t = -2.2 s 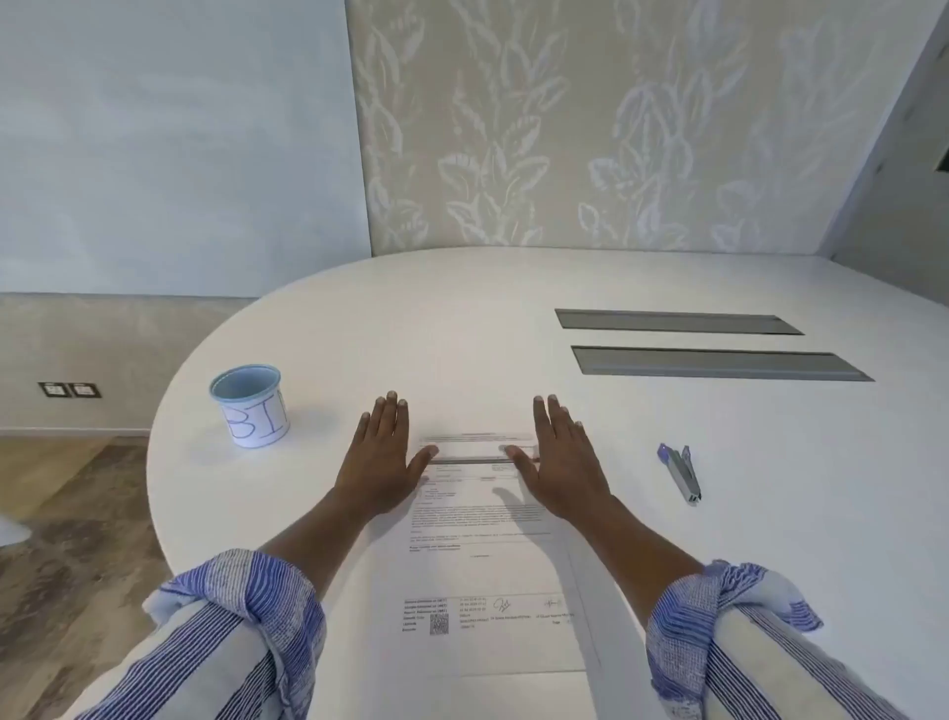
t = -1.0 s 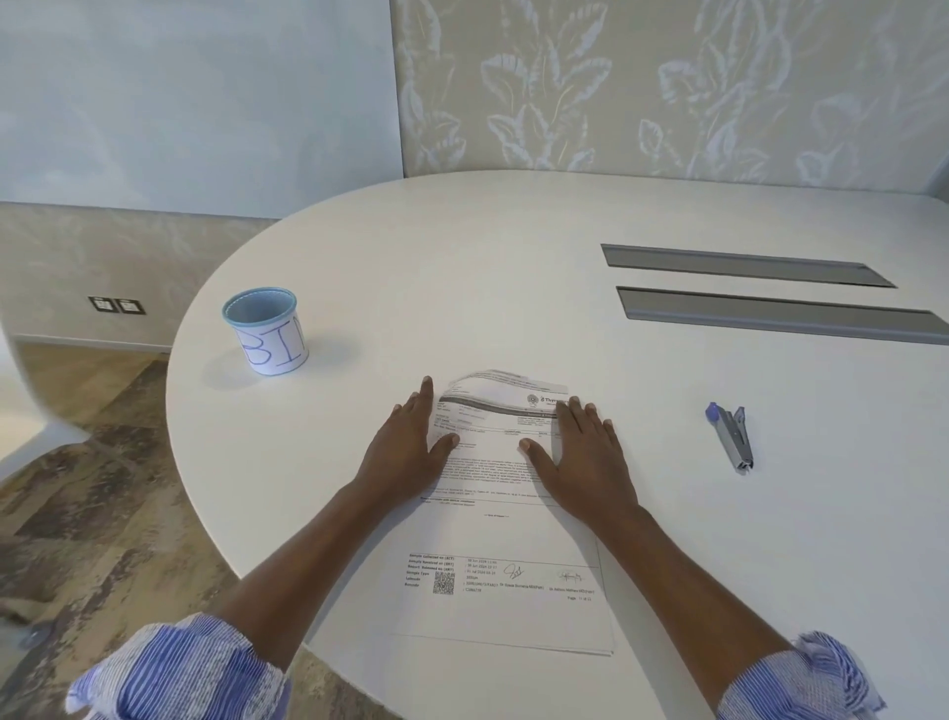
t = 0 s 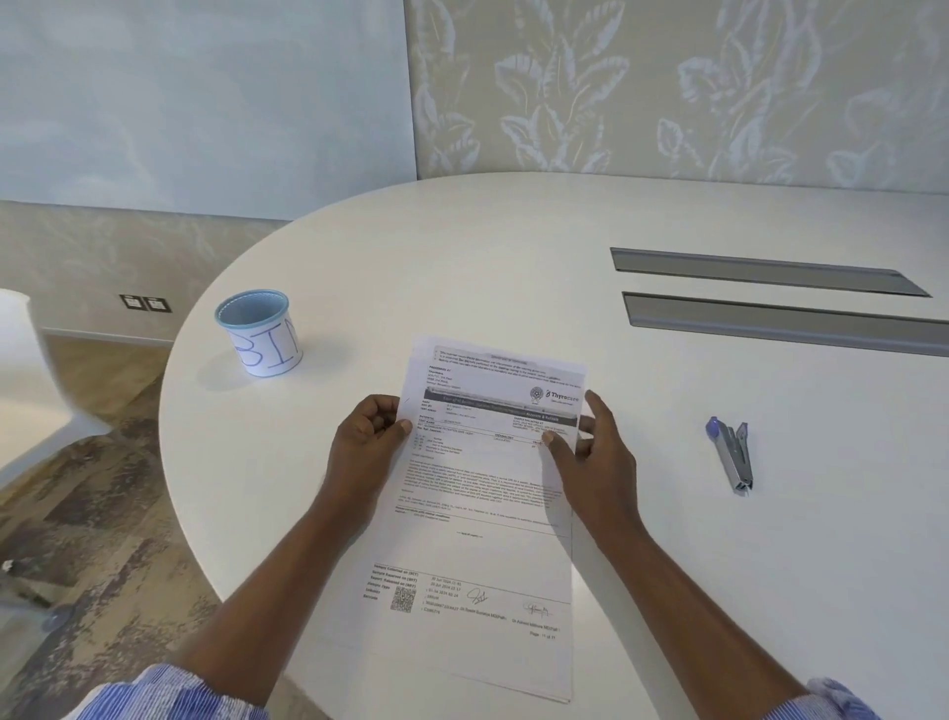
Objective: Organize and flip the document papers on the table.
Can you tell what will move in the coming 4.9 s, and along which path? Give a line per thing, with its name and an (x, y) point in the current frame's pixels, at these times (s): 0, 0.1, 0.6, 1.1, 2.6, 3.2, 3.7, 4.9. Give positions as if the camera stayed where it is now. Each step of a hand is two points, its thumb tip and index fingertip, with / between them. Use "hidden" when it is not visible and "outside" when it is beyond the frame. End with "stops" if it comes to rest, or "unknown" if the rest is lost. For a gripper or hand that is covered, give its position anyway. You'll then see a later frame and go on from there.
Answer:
printed document papers: (474, 508) (476, 508) (482, 516) (506, 496) (483, 474) (485, 437) (506, 426) (479, 552)
left hand: (409, 425)/(415, 416) (408, 426)/(412, 418) (417, 415)/(418, 423) (429, 418)/(427, 419) (407, 345)/(406, 348) (427, 347)/(427, 346) (465, 360)/(449, 266) (434, 443)/(445, 445)
right hand: (547, 434)/(585, 394) (553, 433)/(579, 400) (561, 421)/(577, 458) (586, 393)/(601, 407) (576, 440)/(549, 413) (404, 462)/(480, 401) (526, 413)/(508, 401) (507, 443)/(509, 444)

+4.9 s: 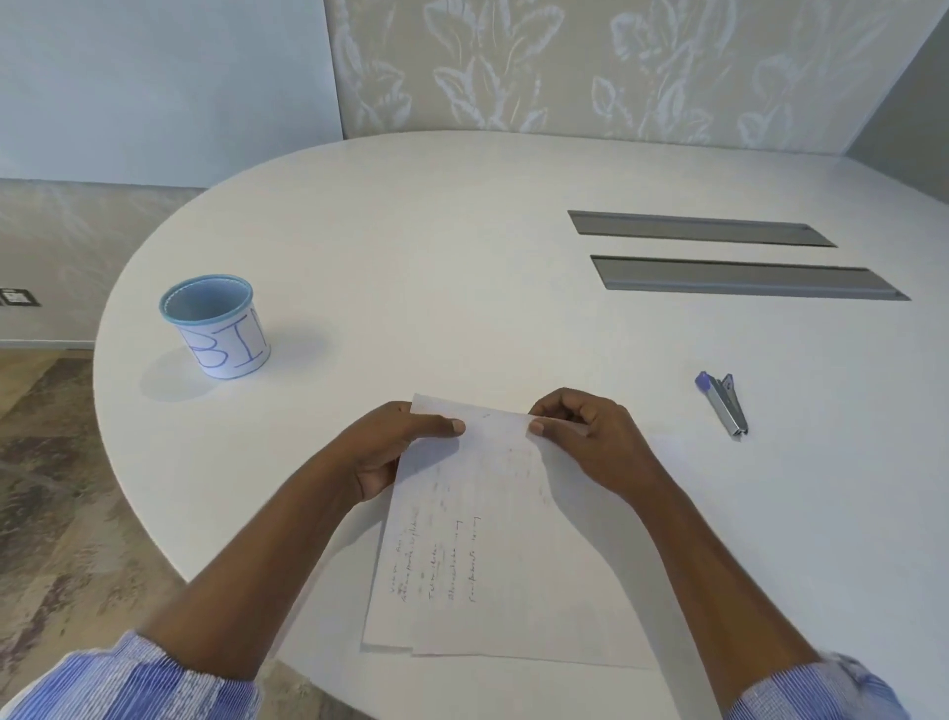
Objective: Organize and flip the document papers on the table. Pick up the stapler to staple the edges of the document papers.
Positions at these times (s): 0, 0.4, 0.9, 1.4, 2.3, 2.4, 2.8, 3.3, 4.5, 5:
printed document papers: (526, 534) (535, 551) (566, 546) (575, 541) (566, 542) stops
small silver and blue stapler: (724, 404) (724, 404) (715, 393) (708, 385) (617, 397) (606, 403) (563, 462) (537, 455) (525, 464) (524, 462)
left hand: (465, 431)/(468, 431) (465, 435)/(472, 435) (480, 437)/(479, 437) (479, 438)/(479, 442) (478, 438)/(478, 443) (477, 437)/(477, 443) (477, 441)/(477, 448) (486, 441)/(482, 447) (481, 449)/(479, 458) (478, 452)/(480, 460)
right hand: (535, 421)/(535, 421) (539, 434)/(535, 431) (646, 372)/(668, 351) (699, 383)/(721, 365) (616, 373)/(584, 389) (609, 382)/(582, 393) (559, 437)/(532, 453) (522, 459)/(526, 446) (522, 463)/(517, 450) (514, 462)/(516, 450)

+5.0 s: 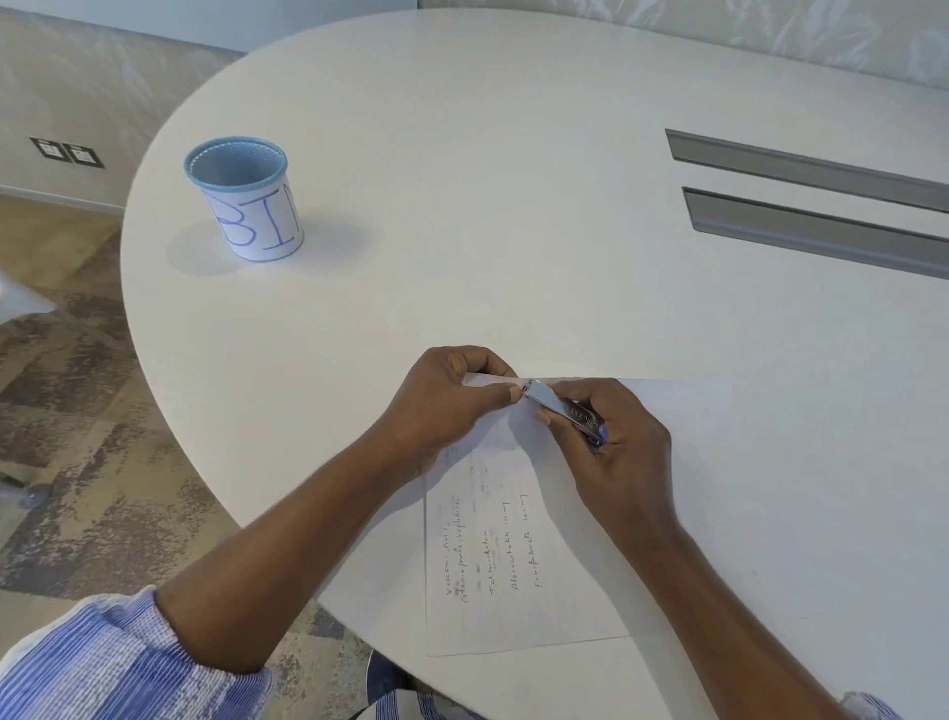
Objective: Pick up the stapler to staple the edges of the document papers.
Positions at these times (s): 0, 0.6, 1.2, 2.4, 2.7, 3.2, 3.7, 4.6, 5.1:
small silver and blue stapler: (564, 411) (560, 409) (565, 400) (552, 409) (571, 392) (572, 401) (561, 412) (545, 415) (565, 410)
left hand: (511, 390)/(511, 399) (511, 388)/(507, 395) (514, 384)/(506, 393) (511, 389)/(502, 397) (512, 394)/(504, 402) (530, 370)/(516, 385) (515, 386)/(511, 390) (502, 375)/(510, 390) (522, 374)/(514, 385)
right hand: (550, 408)/(554, 395) (543, 406)/(552, 403) (557, 385)/(559, 394) (544, 407)/(552, 406) (562, 384)/(568, 389) (555, 396)/(563, 394) (548, 416)/(553, 399) (550, 421)/(540, 412) (555, 418)/(559, 403)

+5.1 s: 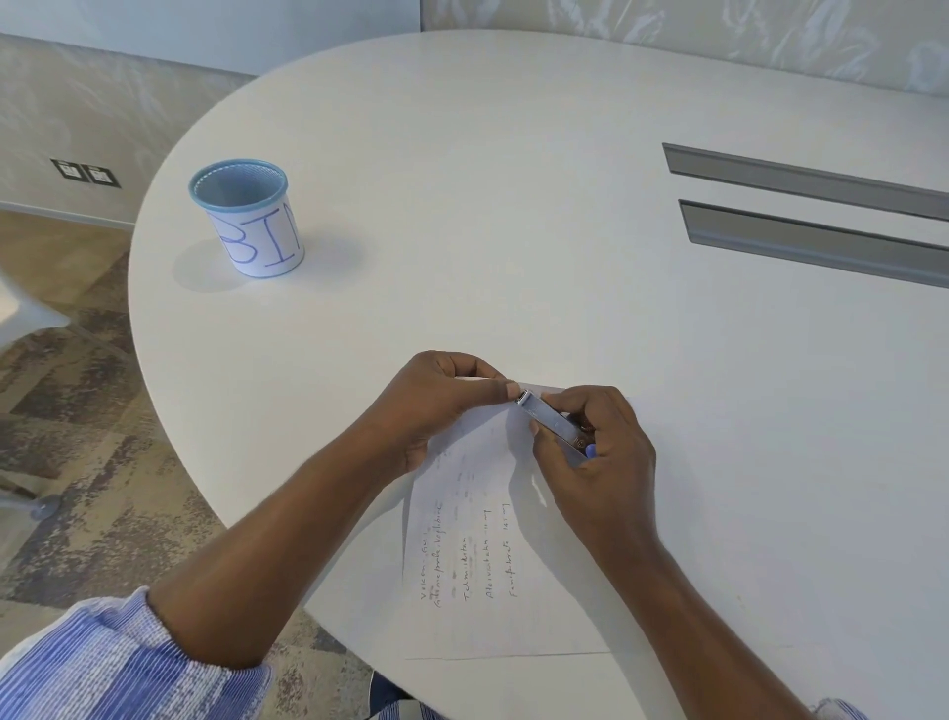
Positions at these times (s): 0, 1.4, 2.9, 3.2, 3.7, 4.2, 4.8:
small silver and blue stapler: (556, 422) (574, 412) (542, 427) (543, 428) (539, 428) (509, 418) (569, 419)
right hand: (547, 430)/(550, 415) (571, 391)/(558, 395) (546, 431)/(534, 408) (537, 426)/(535, 425) (541, 428)/(535, 427) (552, 430)/(528, 411) (551, 421)/(563, 399)

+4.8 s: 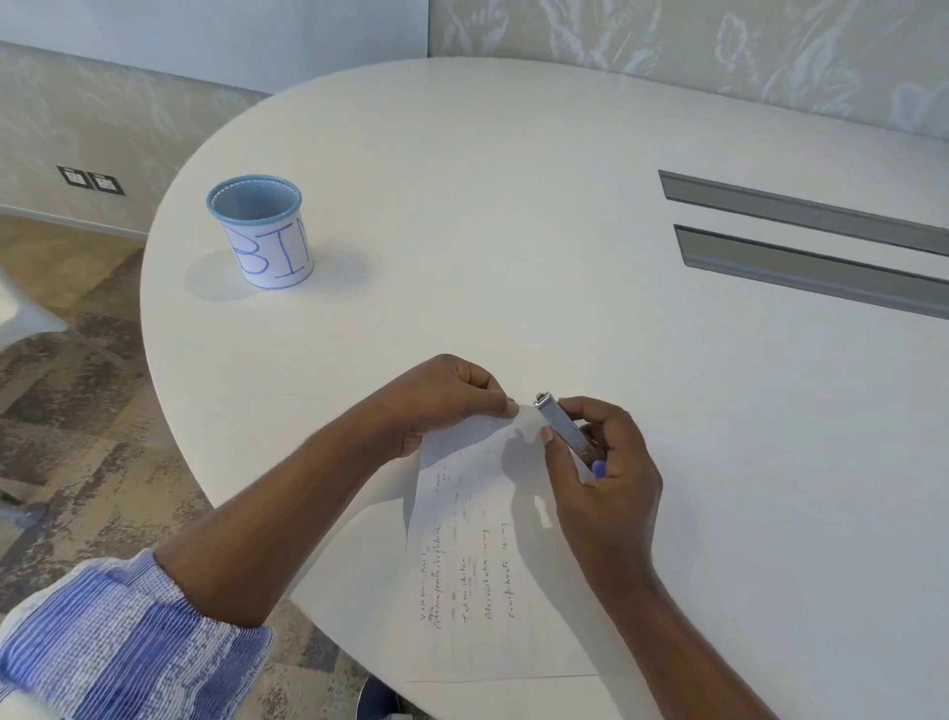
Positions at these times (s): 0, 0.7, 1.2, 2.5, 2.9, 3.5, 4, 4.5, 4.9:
printed document papers: (564, 537) (573, 527) (659, 466) (796, 362) (590, 510) (586, 509) (586, 515) (593, 513) (593, 511)
small silver and blue stapler: (569, 432) (592, 415) (648, 396) outside (612, 442) (574, 422) (548, 413) (535, 424) (534, 424)
left hand: (512, 408)/(501, 422) (531, 391)/(522, 395) (569, 347)/(551, 392) (679, 234)/(692, 195) (501, 400)/(502, 411) (486, 394)/(496, 406) (494, 403)/(497, 407) (486, 406)/(490, 407) (486, 404)/(491, 408)
right hand: (552, 434)/(564, 413) (582, 428)/(573, 414) (634, 401)/(630, 361) outside (587, 444)/(590, 423) (554, 423)/(560, 402) (534, 415)/(539, 387) (528, 432)/(524, 403) (528, 424)/(522, 399)

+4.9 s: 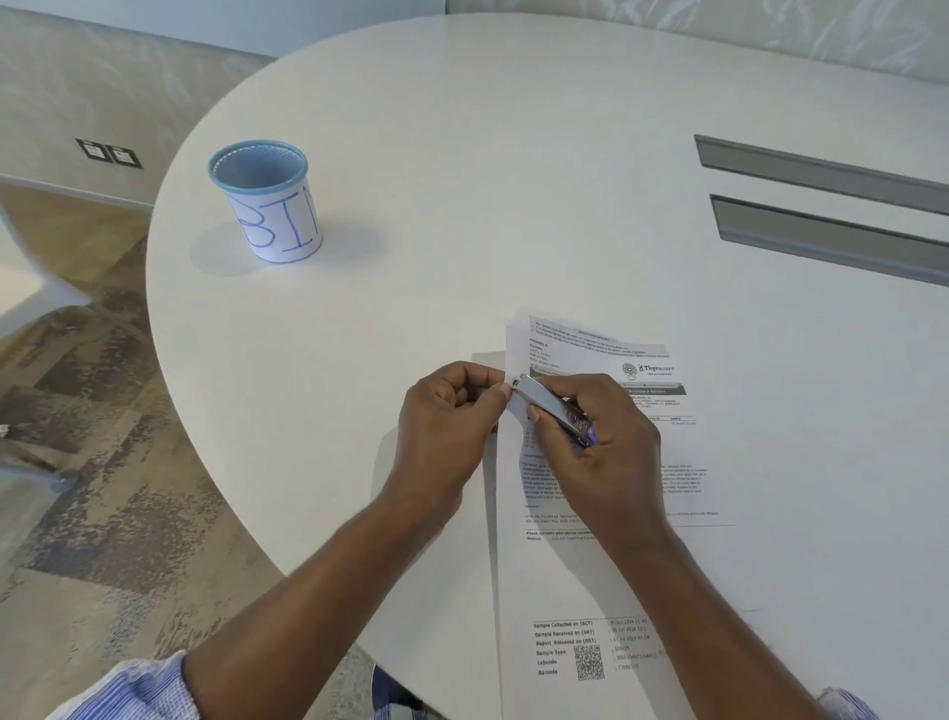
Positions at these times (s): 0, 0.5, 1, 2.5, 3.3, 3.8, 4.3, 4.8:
printed document papers: (615, 505) (618, 505) (616, 506) (621, 498) (633, 509) (635, 509) (632, 509) (625, 501)
small silver and blue stapler: (553, 410) (558, 403) (552, 407) (555, 393) (578, 413) (566, 417) (557, 419) (554, 418)
right hand: (546, 410)/(541, 383) (542, 404)/(544, 379) (541, 408)/(539, 380) (537, 389)/(542, 379) (558, 412)/(562, 384) (552, 417)/(554, 394) (547, 420)/(541, 396) (532, 413)/(532, 394)

